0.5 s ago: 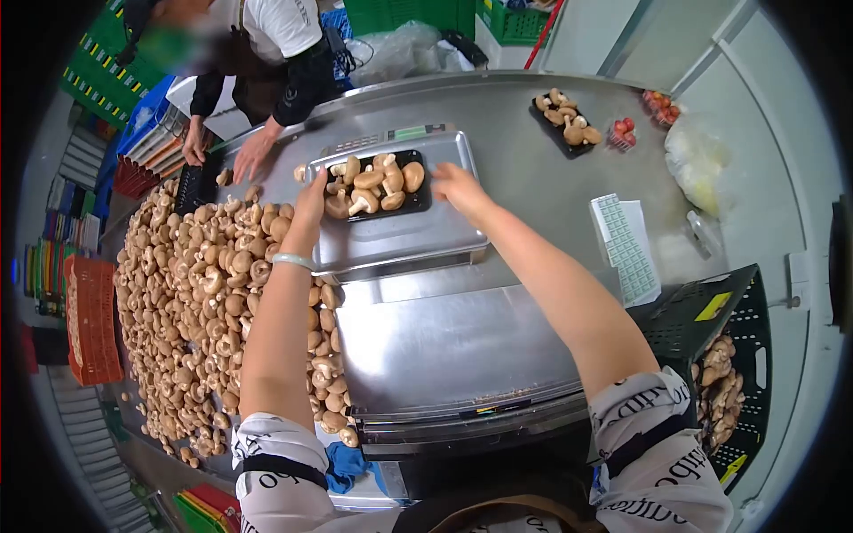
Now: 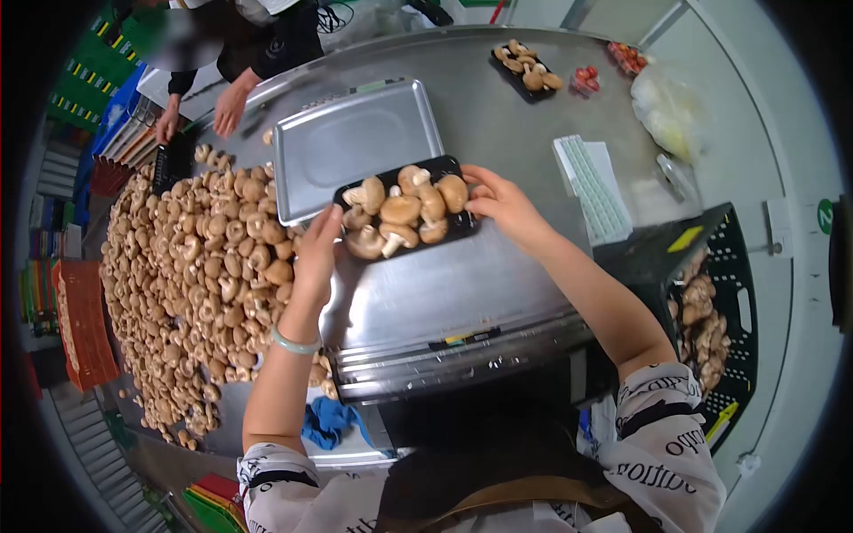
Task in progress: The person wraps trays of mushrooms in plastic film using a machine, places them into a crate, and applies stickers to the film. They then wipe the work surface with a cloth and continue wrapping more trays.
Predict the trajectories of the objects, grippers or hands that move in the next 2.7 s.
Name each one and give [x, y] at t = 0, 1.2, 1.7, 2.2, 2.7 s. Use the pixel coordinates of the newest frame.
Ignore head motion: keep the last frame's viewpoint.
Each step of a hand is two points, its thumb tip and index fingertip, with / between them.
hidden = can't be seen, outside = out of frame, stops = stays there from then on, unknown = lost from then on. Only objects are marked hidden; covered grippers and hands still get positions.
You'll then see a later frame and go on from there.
black tray of mushrooms: [404, 209] [494, 343] [463, 299] [484, 369] [484, 411]
clear plastic film: [453, 354] [474, 311] [455, 294] [469, 331] [472, 385]
left hand: [335, 210]/[336, 208] [306, 375]/[320, 382] [411, 267]/[414, 270] [406, 355]/[416, 379] [439, 403]/[427, 409]
right hand: [468, 203]/[458, 169] [656, 299]/[642, 308] [494, 261]/[496, 258] [543, 322]/[529, 316] [525, 381]/[527, 379]

